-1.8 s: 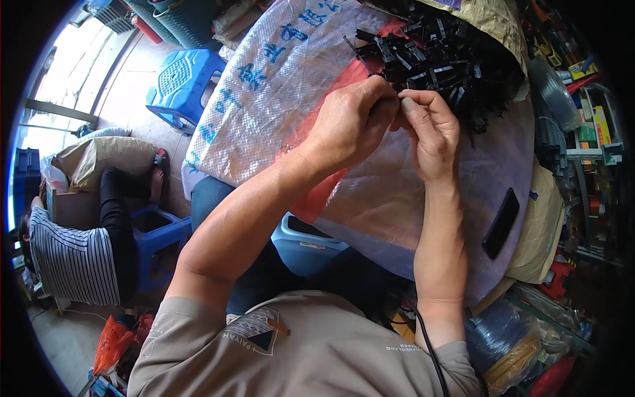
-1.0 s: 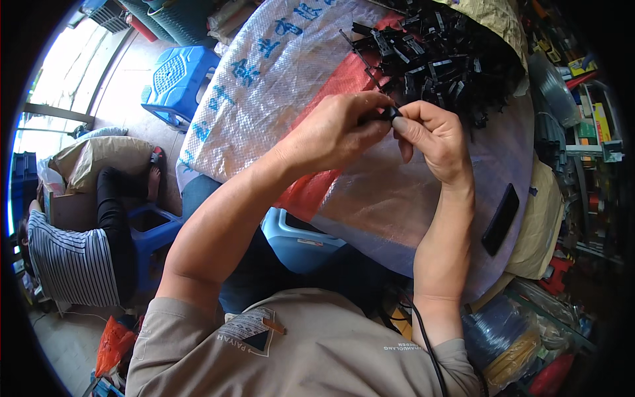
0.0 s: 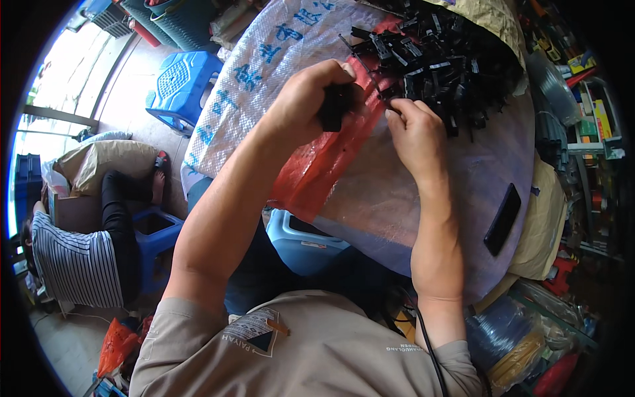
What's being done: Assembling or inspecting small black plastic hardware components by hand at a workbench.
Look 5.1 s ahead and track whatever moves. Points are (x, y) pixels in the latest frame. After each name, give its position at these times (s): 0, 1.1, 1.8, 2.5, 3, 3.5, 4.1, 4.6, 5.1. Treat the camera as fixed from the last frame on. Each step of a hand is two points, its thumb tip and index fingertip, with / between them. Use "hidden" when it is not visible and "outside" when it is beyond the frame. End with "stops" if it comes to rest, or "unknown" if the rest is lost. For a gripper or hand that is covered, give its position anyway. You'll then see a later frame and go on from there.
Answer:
handful of black plastic parts: (337, 105) (364, 99) (371, 110) (368, 121) (384, 117) (213, 40) hidden hidden hidden
black plastic part on sprue: (388, 96) (386, 97) (389, 103) (389, 119) (396, 118) hidden hidden hidden hidden
black plastic part on sprue: hidden hidden hidden hidden hidden (410, 103) (400, 101) (394, 96) (394, 104)
left hand: (346, 75)/(353, 83) (388, 107)/(383, 98) (386, 106)/(380, 99) (384, 131)/(386, 118) (389, 128)/(389, 111) (229, 31)/(214, 28) (393, 121)/(396, 83) (388, 105)/(386, 97) (389, 111)/(387, 105)
right hand: (391, 110)/(395, 97) (399, 103)/(394, 92) (398, 104)/(397, 95) (395, 126)/(395, 129) (405, 123)/(401, 123) (408, 106)/(405, 92) (430, 91)/(417, 90) (411, 98)/(403, 87) (407, 109)/(399, 95)

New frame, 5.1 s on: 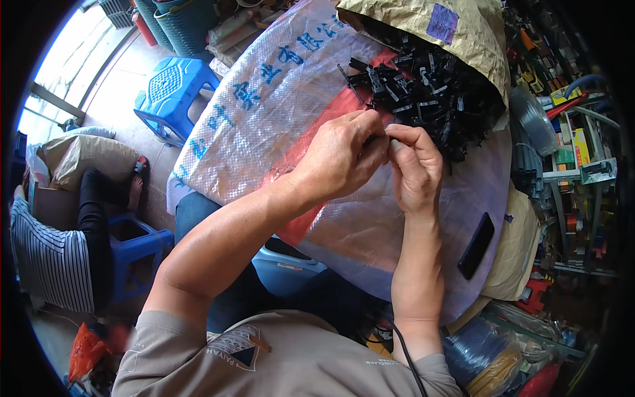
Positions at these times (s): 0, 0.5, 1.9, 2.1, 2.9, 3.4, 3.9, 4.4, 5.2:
handful of black plastic parts: hidden hidden (307, 103) (318, 113) (332, 120) (343, 125) hidden hidden (362, 145)
tangled cluster of black plastic parts: hidden hidden (371, 130) (371, 158) stops
black plastic part on sprue: hidden hidden hidden (401, 127) (391, 122) (393, 140) (388, 135) (398, 141) (390, 142)
left hand: (380, 144)/(378, 138) (381, 137)/(381, 145) (321, 76)/(321, 86) (333, 84)/(335, 93) (376, 120)/(372, 111) (378, 141)/(384, 129) (385, 147)/(387, 132) (382, 150)/(388, 143) (383, 156)/(386, 136)
right hand: (396, 142)/(390, 129) (390, 147)/(387, 146) (383, 146)/(395, 134) (396, 141)/(402, 136) (410, 140)/(414, 122) (408, 145)/(410, 129) (403, 143)/(403, 129) (405, 148)/(406, 134) (397, 148)/(396, 146)

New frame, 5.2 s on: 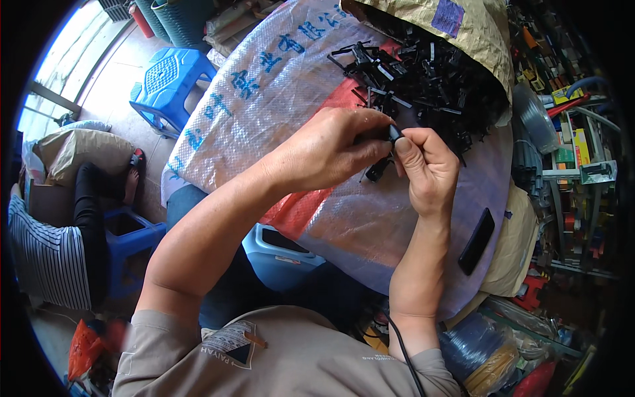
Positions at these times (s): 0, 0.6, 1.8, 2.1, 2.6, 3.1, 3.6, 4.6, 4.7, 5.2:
handful of black plastic parts: (365, 137) (321, 107) (367, 144) (370, 138) (344, 143) (366, 133) stops
black plastic part on sprue: hidden (402, 147) (397, 138) (391, 136) hidden hidden hidden hidden hidden hidden
black plastic part on sprue: hidden hidden hidden hidden (394, 121) (392, 128) (382, 76) hidden hidden hidden
black plastic part on sprue: hidden hidden hidden hidden (377, 155) (376, 153) (375, 152) (407, 121) (407, 121) (399, 125)
left hand: (387, 149)/(390, 128) (340, 67)/(353, 78) (392, 156)/(392, 130) (388, 153)/(386, 133) (381, 113)/(381, 126) (394, 144)/(397, 125) (366, 78)/(368, 84) (407, 149)/(393, 102) (407, 148)/(393, 103) (396, 132)/(392, 131)
right hand: (401, 141)/(399, 138) (408, 153)/(412, 143) (398, 146)/(398, 145) (397, 148)/(395, 145) (402, 138)/(405, 124) (404, 134)/(401, 125) (389, 151)/(390, 128) (433, 129)/(429, 113) (433, 130)/(428, 113) (412, 131)/(406, 119)

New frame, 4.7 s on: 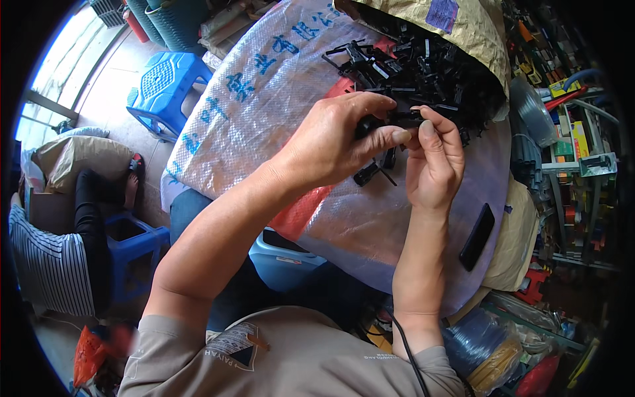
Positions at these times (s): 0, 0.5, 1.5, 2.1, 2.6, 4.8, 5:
handful of black plastic parts: (365, 126) (364, 129) (360, 132) (362, 142) (247, 51) hidden hidden
black plastic part on sprue: (404, 119) (396, 123) (404, 130) (383, 137) hidden hidden hidden
black plastic part on sprue: hidden hidden hidden hidden hidden (368, 103) (379, 125)
left hand: (405, 146)/(390, 100) (393, 130)/(389, 129) (390, 135)/(388, 128) (369, 151)/(371, 133) (243, 8)/(265, 18) (362, 95)/(365, 85) (365, 100)/(371, 90)
right hand: (430, 127)/(425, 110) (409, 129)/(403, 116) (410, 136)/(406, 119) (386, 149)/(379, 145) (377, 140)/(375, 123) (376, 154)/(382, 137) (385, 141)/(388, 133)

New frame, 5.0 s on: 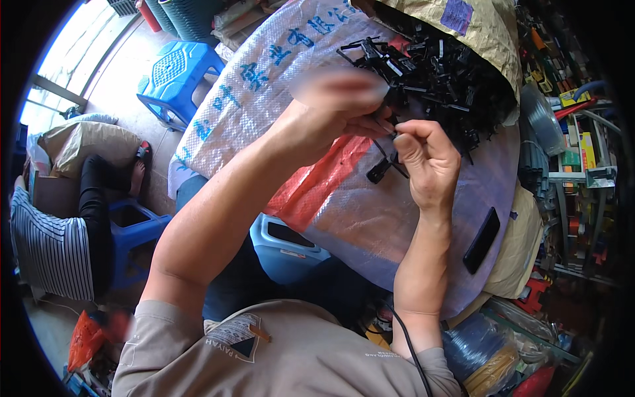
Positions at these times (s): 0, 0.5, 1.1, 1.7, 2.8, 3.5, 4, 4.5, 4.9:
black plastic part on sprue: (379, 170) (379, 170) (370, 168) (408, 135) (403, 129) (395, 137) hidden hidden hidden
handful of black plastic parts: hidden hidden hidden (367, 119) (380, 132) (382, 139) (339, 100) (380, 126) (368, 113)
black plastic part on sprue: hidden hidden hidden hidden hidden hidden (432, 119) (410, 126) (396, 123)
left hand: (378, 96)/(383, 86) (386, 149)/(391, 125) (355, 72)/(357, 82) (389, 135)/(399, 110) (399, 133)/(395, 129) (390, 147)/(394, 125) (358, 72)/(366, 76) (414, 140)/(405, 112) (390, 110)/(386, 95)
right hand: (396, 137)/(399, 130) (401, 142)/(396, 138) (383, 171)/(364, 151) (437, 116)/(431, 132) (414, 134)/(411, 121) (404, 147)/(398, 141) (434, 133)/(434, 122) (436, 126)/(423, 114) (387, 162)/(407, 104)

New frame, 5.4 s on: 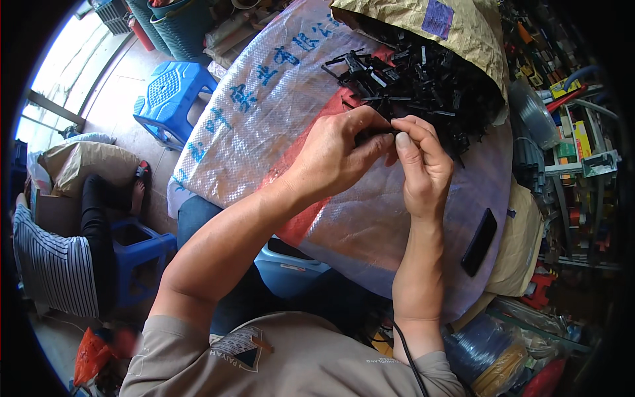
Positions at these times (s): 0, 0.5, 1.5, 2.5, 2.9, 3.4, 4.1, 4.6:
handful of black plastic parts: (362, 137) (360, 134) (317, 109) (366, 141) (370, 153) (361, 154) (323, 120) (333, 142)
black plastic part on sprue: hidden hidden (381, 133) (390, 131) (393, 140) (380, 150) hidden hidden
black plastic part on sprue: hidden hidden hidden hidden hidden hidden (375, 114) (385, 125)
left hand: (392, 140)/(386, 135) (387, 136)/(384, 139) (320, 71)/(350, 73) (386, 140)/(386, 135) (386, 147)/(381, 149) (376, 164)/(378, 144) (332, 94)/(346, 91) (367, 121)/(364, 115)
right hand: (402, 136)/(397, 126) (403, 143)/(398, 128) (383, 143)/(394, 124) (401, 137)/(394, 123) (402, 145)/(398, 133) (387, 159)/(382, 157) (372, 122)/(379, 101) (410, 126)/(405, 113)

